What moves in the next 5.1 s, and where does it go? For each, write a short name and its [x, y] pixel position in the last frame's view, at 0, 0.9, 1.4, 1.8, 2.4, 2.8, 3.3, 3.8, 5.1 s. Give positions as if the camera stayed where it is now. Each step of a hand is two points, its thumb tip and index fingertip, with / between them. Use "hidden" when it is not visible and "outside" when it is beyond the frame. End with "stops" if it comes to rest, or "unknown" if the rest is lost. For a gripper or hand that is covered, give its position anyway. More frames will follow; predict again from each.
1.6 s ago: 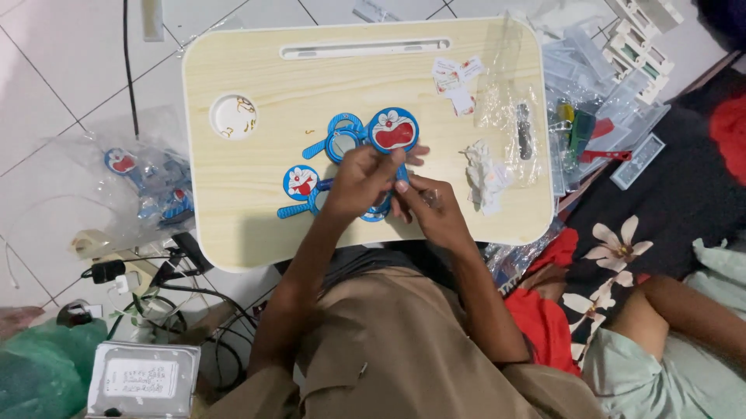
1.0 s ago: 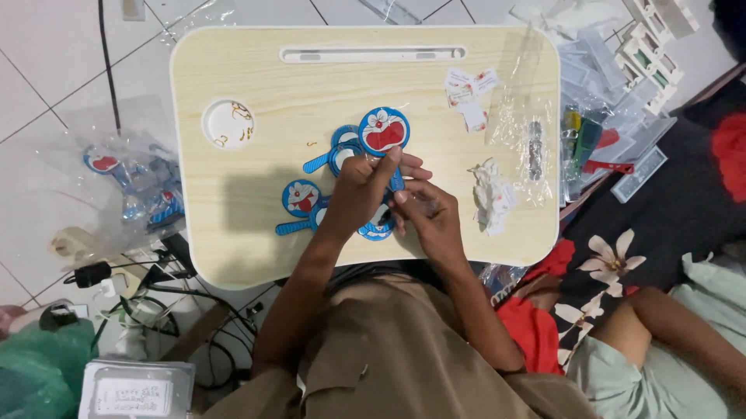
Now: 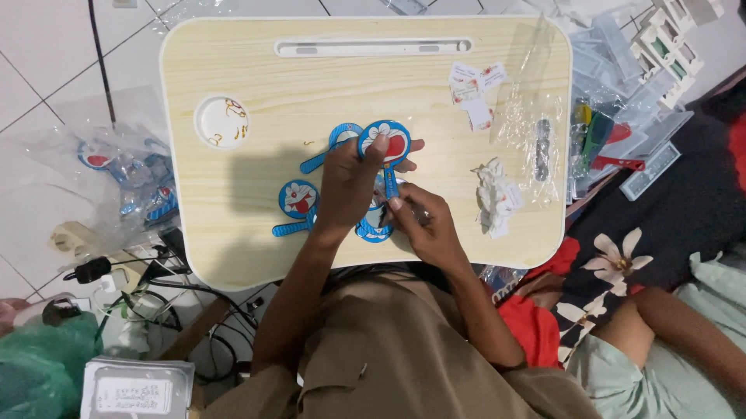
blue Doraemon hand mirror in clear wrapper: [387, 154] [321, 173] [380, 143] [522, 104] [367, 93] [264, 85] [241, 63] stops
left hand: [385, 132]/[418, 146] [325, 156]/[353, 174] [199, 169]/[240, 165] [214, 172]/[248, 168] [278, 168]/[289, 161] [258, 109]/[264, 107] [248, 89]/[236, 82] [312, 148]/[309, 139] [234, 133]/[234, 133]
right hand: [396, 198]/[388, 208] [358, 213]/[360, 239] [413, 192]/[410, 205] [556, 145]/[538, 161] [404, 149]/[396, 150] [354, 178]/[339, 162] [400, 172]/[398, 162] [406, 171]/[403, 167] [400, 178]/[408, 171]

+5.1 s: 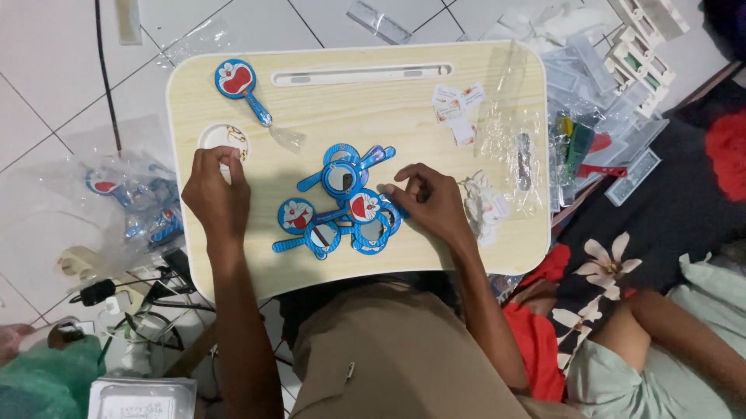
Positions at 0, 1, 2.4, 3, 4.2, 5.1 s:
clear plastic bag: [506, 107] [518, 99] [413, 242] [393, 240] [406, 239] [418, 230]
left hand: [232, 153]/[233, 153] [240, 159]/[242, 144] [406, 243]/[398, 231] [369, 201]/[378, 231] [404, 229]/[395, 253] [412, 221]/[413, 228]
right hand: [389, 189]/[397, 182] [501, 153]/[493, 153] [431, 207]/[424, 209] [409, 209]/[399, 227] [429, 199]/[408, 204] [438, 187]/[417, 183]

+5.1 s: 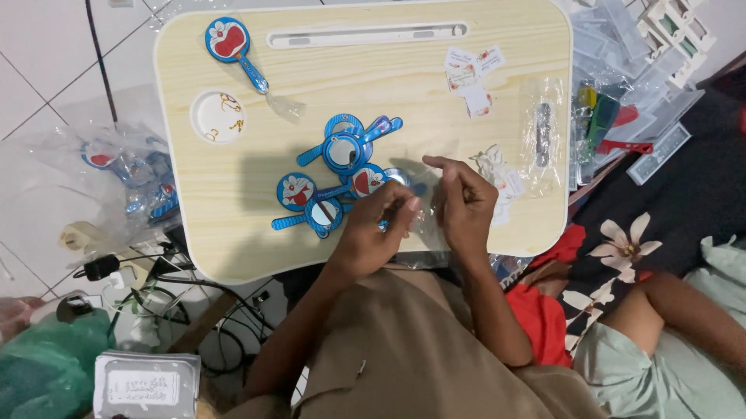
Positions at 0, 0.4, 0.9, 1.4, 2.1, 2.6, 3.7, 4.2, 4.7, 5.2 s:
clear plastic bag: [424, 212] [398, 213] [397, 216] [394, 216] [395, 226] [385, 222] [407, 212] [411, 207] [397, 202] [391, 203]
left hand: [418, 202]/[420, 210] [377, 174]/[393, 186] [387, 181]/[393, 190] [396, 192]/[403, 199] [381, 189]/[375, 229] [367, 177]/[367, 215] [397, 210]/[392, 229] [394, 213]/[402, 224] [372, 191]/[395, 204] [367, 165]/[373, 194]
right hand: [447, 166]/[425, 162] [407, 192]/[395, 194] [406, 187]/[398, 191] [409, 182]/[399, 189] [409, 190]/[404, 211] [399, 183]/[403, 206] [385, 190]/[383, 185] [432, 156]/[422, 156] [424, 174]/[418, 186] [412, 175]/[411, 190]

